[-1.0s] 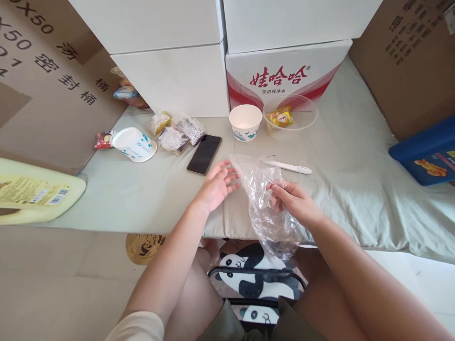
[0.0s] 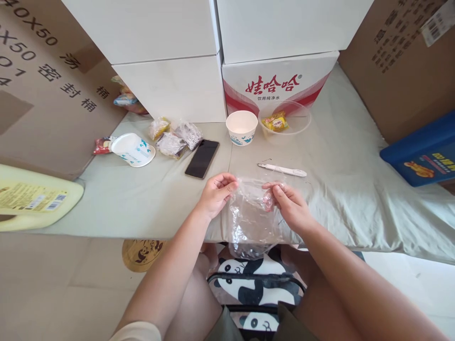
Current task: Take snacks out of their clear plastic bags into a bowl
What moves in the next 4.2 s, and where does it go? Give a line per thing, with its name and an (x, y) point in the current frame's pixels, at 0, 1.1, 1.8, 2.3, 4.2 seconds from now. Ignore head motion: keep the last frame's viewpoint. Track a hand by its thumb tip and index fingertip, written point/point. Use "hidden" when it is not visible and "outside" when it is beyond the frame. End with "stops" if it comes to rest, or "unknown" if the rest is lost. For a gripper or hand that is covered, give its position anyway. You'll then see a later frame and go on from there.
clear plastic bag: (252, 214) (257, 218) (257, 189) (258, 193) hidden
left hand: (241, 182)/(234, 182) (238, 184)/(237, 197) (248, 190)/(246, 184) (244, 196)/(239, 187) (251, 138)/(252, 137)
right hand: (272, 184)/(261, 190) (278, 197)/(269, 206) (262, 191)/(262, 189) (269, 197)/(272, 187) (258, 192)/(245, 190)

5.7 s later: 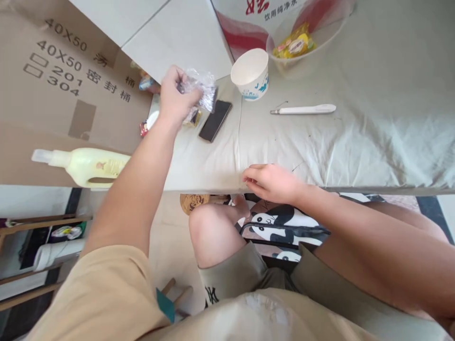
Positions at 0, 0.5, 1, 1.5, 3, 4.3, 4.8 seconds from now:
clear plastic bag: hidden (257, 184) (260, 183) (258, 180) (252, 137) (228, 124) (239, 147)
brown snack packets: hidden (260, 182) (261, 180) (261, 175) (258, 136) (237, 126) (252, 150)
white utility knife: (306, 110) (306, 110) (306, 110) (306, 110) (293, 114) (285, 134) (305, 112)
right hand: (248, 186)/(242, 188) (263, 318)/(261, 319) (270, 308)/(267, 304) (268, 300)/(280, 297) (300, 118)/(298, 114) (285, 137)/(283, 138) (263, 153)/(261, 134)

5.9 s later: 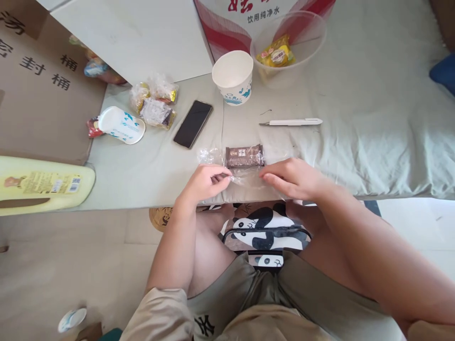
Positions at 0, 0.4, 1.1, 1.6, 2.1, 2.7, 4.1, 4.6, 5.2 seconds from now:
clear plastic bag: (245, 168) (247, 173) (244, 169) (252, 167) (256, 166) (245, 172) (253, 176) (249, 186) (253, 187)
brown snack packets: (245, 156) (246, 156) (271, 140) (308, 22) (303, 54) stops
left hand: (227, 175)/(231, 178) (230, 165)/(227, 156) (215, 140)/(215, 146) (223, 142)/(217, 153) (224, 139)/(221, 148) (201, 151)/(203, 146) (207, 145)/(202, 145) (212, 144)/(215, 148) (233, 163)/(235, 137)
right hand: (267, 175)/(265, 182) (261, 162)/(253, 150) (258, 148)/(258, 135) (286, 53)/(297, 34) (273, 80)/(265, 84) (264, 162)/(259, 149) (276, 172)/(275, 155) (273, 183)/(274, 188) (260, 184)/(249, 184)

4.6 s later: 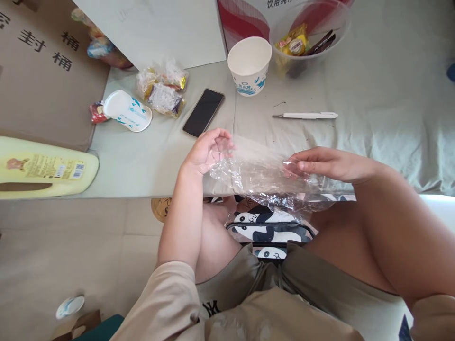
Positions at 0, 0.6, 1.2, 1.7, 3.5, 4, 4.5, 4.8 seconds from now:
clear plastic bag: (263, 175) (268, 176) (275, 137) (273, 143) hidden hidden (261, 155) (270, 134)
left hand: (226, 131)/(228, 137) (248, 151)/(250, 126) (270, 139)/(261, 140) (251, 132)/(250, 133) unknown
right hand: (291, 171)/(288, 178) (280, 171)/(264, 173) (281, 127)/(280, 142) (290, 130)/(282, 133) unknown

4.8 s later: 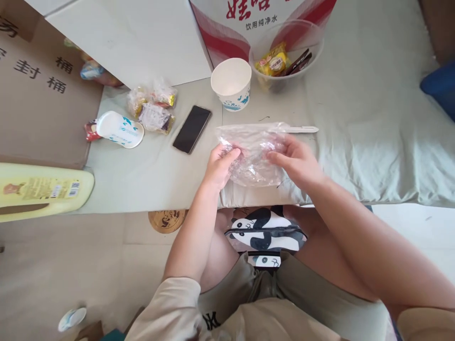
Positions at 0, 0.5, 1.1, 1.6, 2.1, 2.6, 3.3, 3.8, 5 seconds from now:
clear plastic bag: (252, 153) (250, 160) (263, 145) (254, 155) (230, 71) hidden hidden hidden hidden
clear plastic bag: (155, 117) (155, 117) (155, 117) (155, 117) (155, 117) (155, 117) (168, 99) (254, 138) (236, 134)
brown snack packets: (156, 119) (156, 119) (156, 119) (156, 119) (156, 119) (156, 119) (166, 102) (252, 141) (234, 136)
white utility knife: (294, 130) (294, 130) (294, 130) (294, 130) (294, 130) (294, 130) (294, 130) (294, 130) (258, 142)
left hand: (245, 149)/(239, 149) (224, 147)/(227, 156) (253, 151)/(246, 143) (252, 147)/(251, 146) (231, 145)/(233, 150) (224, 152)/(228, 157) (235, 162)/(241, 163) (239, 142)/(246, 136) (243, 141)/(229, 125)
right hand: (264, 152)/(269, 142) (275, 143)/(274, 154) (268, 150)/(273, 152) (257, 155)/(264, 144) (234, 95)/(237, 89) (205, 81)/(208, 84) (169, 115)/(166, 97) (250, 157)/(259, 142) (264, 150)/(257, 151)

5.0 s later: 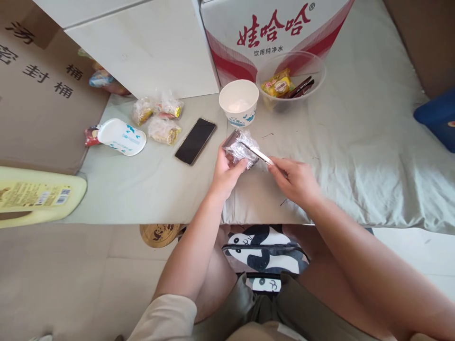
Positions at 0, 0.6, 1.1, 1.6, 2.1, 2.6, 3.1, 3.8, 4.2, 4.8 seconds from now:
clear plastic bag: (242, 149) (254, 165) (252, 168) (251, 164) (252, 165) (244, 192) (252, 193) (254, 181) (262, 182) (248, 193)
brown snack packets: (240, 151) (253, 166) (261, 172) (252, 166) (256, 165) (252, 179) (253, 179) (301, 149) (286, 84) (286, 84)
white utility knife: (266, 158) (293, 148) (300, 160) stops
left hand: (250, 157)/(235, 139) (253, 168)/(243, 150) (236, 156)/(233, 160) (212, 159)/(209, 161) (223, 161)/(223, 160) (209, 177)/(209, 183) (236, 174)/(234, 179) (225, 159)/(224, 166) (231, 158)/(231, 166) (221, 168)/(219, 165)
right hand: (270, 166)/(262, 166) (301, 155)/(295, 146) (264, 181)/(259, 164) (302, 160)/(295, 163) (282, 169)/(278, 169) (268, 207)/(267, 214) (261, 191)/(252, 170) (280, 150)/(288, 147) unknown

